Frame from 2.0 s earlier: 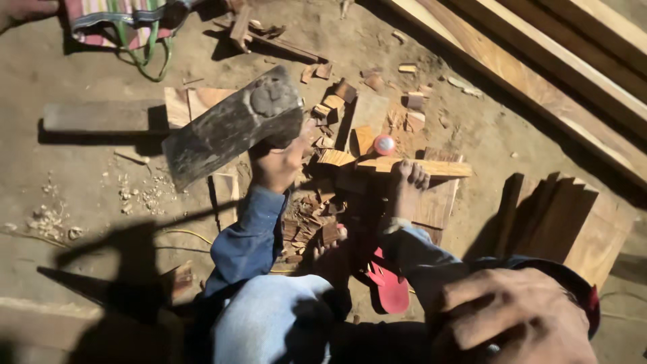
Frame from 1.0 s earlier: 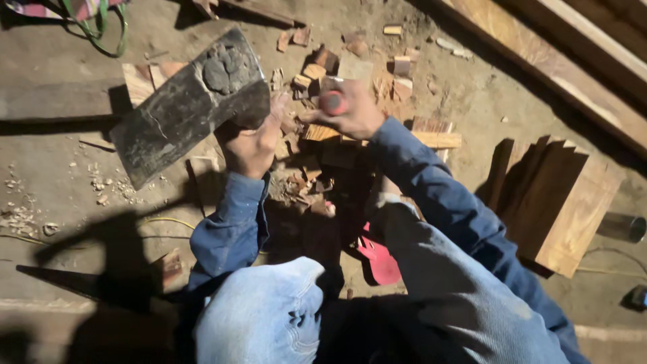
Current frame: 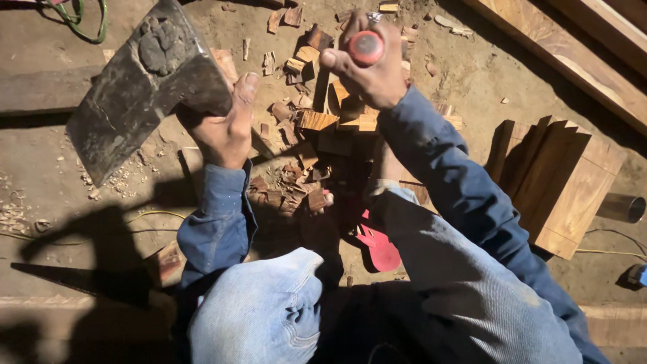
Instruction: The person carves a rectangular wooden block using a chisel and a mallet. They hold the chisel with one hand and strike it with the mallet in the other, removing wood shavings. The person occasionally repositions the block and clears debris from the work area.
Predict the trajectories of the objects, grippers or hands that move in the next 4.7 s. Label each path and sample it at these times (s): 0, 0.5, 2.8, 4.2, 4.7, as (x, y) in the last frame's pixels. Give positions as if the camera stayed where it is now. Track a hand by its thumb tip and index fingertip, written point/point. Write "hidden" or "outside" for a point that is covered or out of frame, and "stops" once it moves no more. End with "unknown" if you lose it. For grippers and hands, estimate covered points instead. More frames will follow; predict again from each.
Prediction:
metal adze with dark wooden handle: (150, 87) (147, 92) (300, 96) (210, 61) (286, 86)
red-handled chisel: (365, 51) (378, 49) hidden (359, 104) (361, 108)
left hand: (251, 82)/(233, 75) (249, 84)/(238, 86) (284, 115)/(256, 72) (310, 101)/(312, 86) (324, 119)/(321, 109)
right hand: (327, 57)/(350, 54) (341, 50)/(365, 50) (345, 111)/(343, 77) (332, 110)/(340, 95) (335, 119)/(339, 82)

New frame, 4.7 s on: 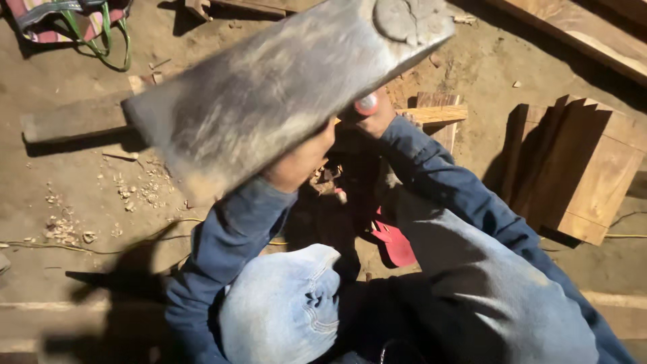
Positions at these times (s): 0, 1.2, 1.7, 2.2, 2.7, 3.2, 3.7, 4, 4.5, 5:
metal adze with dark wooden handle: (288, 91) (237, 138) (220, 136) (240, 134) (233, 136) (232, 142) (232, 142) (230, 143) (226, 145) (217, 150)
red-handled chisel: (365, 105) (425, 40) (385, 79) (385, 79) (385, 79) (385, 79) (385, 79) (385, 79) (385, 79) (400, 50)
rectangular notched wooden block: (414, 115) (414, 115) (414, 115) (414, 115) (400, 119) (390, 118) (386, 124) (381, 124) (364, 119) (364, 119)
left hand: (326, 119)/(323, 110) (306, 119)/(311, 99) (292, 125)/(303, 106) (305, 122)/(308, 99) (308, 121)/(310, 103) (311, 119)/(304, 98) (304, 119)/(306, 103) (308, 128)/(313, 109) (296, 125)/(307, 105) (302, 128)/(307, 117)
right hand: (343, 118)/(344, 82) outside/(479, 9) (489, 18)/(497, 10) (434, 97)/(441, 80) (441, 127)/(432, 109) (432, 139)/(421, 105) (422, 131)/(420, 100) (425, 134)/(420, 111) (427, 87)/(426, 72) (429, 36)/(438, 26)

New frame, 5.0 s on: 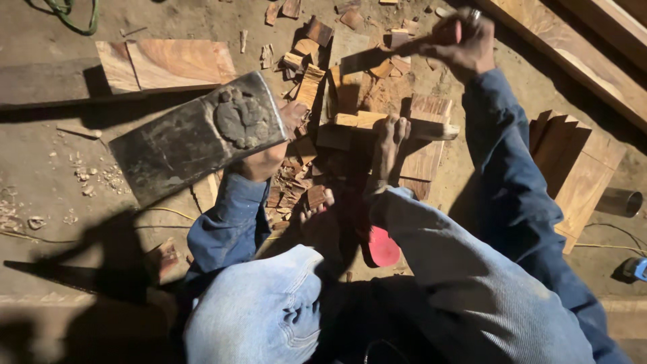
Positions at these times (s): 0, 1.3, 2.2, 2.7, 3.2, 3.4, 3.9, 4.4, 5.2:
metal adze with dark wooden handle: (199, 136) (180, 140) (177, 136) (181, 133) (183, 129) (45, 81) (1, 15) outside (193, 13)
red-handled chisel: (406, 49) (397, 52) (421, 47) (378, 59) (374, 75) (368, 76) (357, 87) (359, 73) (359, 86)
left hand: (295, 120)/(300, 109) (268, 132)/(255, 95) (286, 114)/(267, 102) (272, 145)/(250, 98) (267, 123)/(259, 96) (77, 111)/(112, 34) (189, 85)/(190, 31) (255, 89)/(246, 50) (263, 113)/(235, 140)
right hand: (428, 37)/(438, 28) (359, 52)/(371, 55) (388, 38)/(399, 53) (339, 57)/(358, 66) (326, 75)/(349, 75) (322, 80)/(345, 79) (313, 94)/(336, 90) (316, 81)/(324, 74) (325, 96)/(337, 86)

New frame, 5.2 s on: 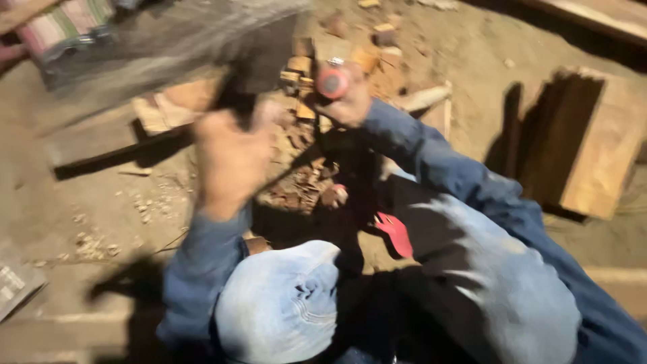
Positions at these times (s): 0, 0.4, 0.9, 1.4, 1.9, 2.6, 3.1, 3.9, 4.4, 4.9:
metal adze with dark wooden handle: (192, 56) (278, 96) (142, 160) (172, 144) (197, 141) (196, 143) (154, 110) (270, 79) (294, 95) (187, 130)
red-handled chisel: (332, 83) (349, 84) (343, 74) (434, 67) (381, 47) (363, 77) (356, 82) (344, 94) (354, 79) (371, 56)
rectangular notched wooden block: (406, 103) (406, 103) (406, 103) (376, 111) (397, 116) stops
left hand: (263, 124)/(245, 152) (291, 143)/(287, 147) (248, 117)/(227, 112) (244, 101)/(237, 120) (267, 114)/(253, 96) (274, 114)/(258, 102) (273, 127)/(271, 109) (288, 119)/(277, 115) (305, 133)/(289, 136) (273, 119)/(269, 98)
right hand: (318, 99)/(327, 88) (320, 103)/(316, 88) (347, 89)/(349, 80) (389, 96)/(386, 94) (339, 49)/(353, 46) (331, 81)/(352, 81) (335, 101)/(340, 77) (316, 105)/(326, 91) (325, 110)/(317, 87) (329, 64)/(349, 63)

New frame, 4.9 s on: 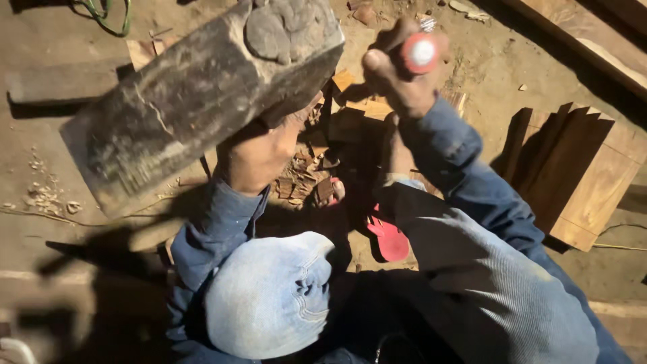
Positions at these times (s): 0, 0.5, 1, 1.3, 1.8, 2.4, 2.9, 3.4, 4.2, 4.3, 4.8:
metal adze with dark wooden handle: (207, 99) (233, 101) (304, 92) (267, 69) (252, 75) (323, 94) (337, 77) (331, 78) (319, 70) (336, 72) (336, 69)
red-handled chisel: (417, 57) (396, 75) (391, 81) (389, 84) (391, 83) (378, 98) (369, 108) (371, 96) (371, 92) (374, 91) (395, 81)
left hand: (303, 104)/(306, 81) (315, 118)/(318, 94) (308, 113)/(307, 92) (306, 114)/(316, 87) (307, 113)/(311, 85) (329, 122)/(332, 102) (316, 132)/(312, 121) (318, 123)/(310, 114) (318, 107)/(314, 90) (313, 116)/(309, 111) (317, 118)/(311, 115)
right hand: (372, 56)/(389, 59) (362, 85)/(381, 59) (358, 86)/(357, 64) (355, 86)/(362, 69) (367, 86)/(376, 57) (357, 103)/(350, 86) (359, 105)/(354, 86) (346, 105)/(343, 81) (339, 98)/(337, 77) (338, 97)/(335, 71) (337, 110)/(330, 91)

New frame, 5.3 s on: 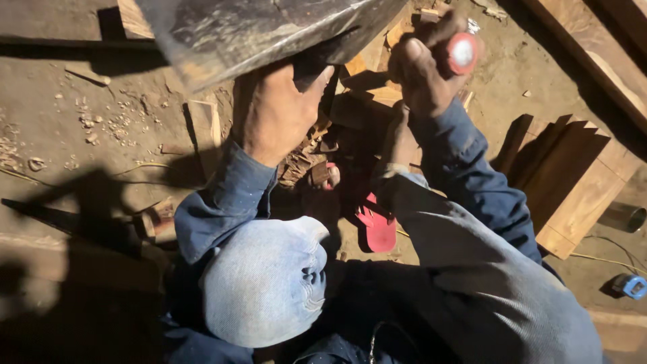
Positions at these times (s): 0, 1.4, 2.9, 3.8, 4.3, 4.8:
metal adze with dark wooden handle: (273, 28) (337, 62) (193, 63) outside outside outside
red-handled chisel: (455, 57) hidden (442, 67) (431, 55) stops
rectangular notched wooden block: (389, 98) (389, 98) (396, 82) (404, 80) (392, 73) (397, 79)
left hand: (327, 74)/(304, 75) (336, 84)/(326, 70) (287, 92)/(281, 89) (290, 102)/(295, 113) (303, 82)/(298, 69) (317, 80)/(312, 74)
right hand: (415, 49)/(428, 50) (363, 78)/(361, 59) (414, 84)/(422, 66) (399, 100)/(411, 70) (392, 107)/(405, 72) (393, 109)/(405, 73)

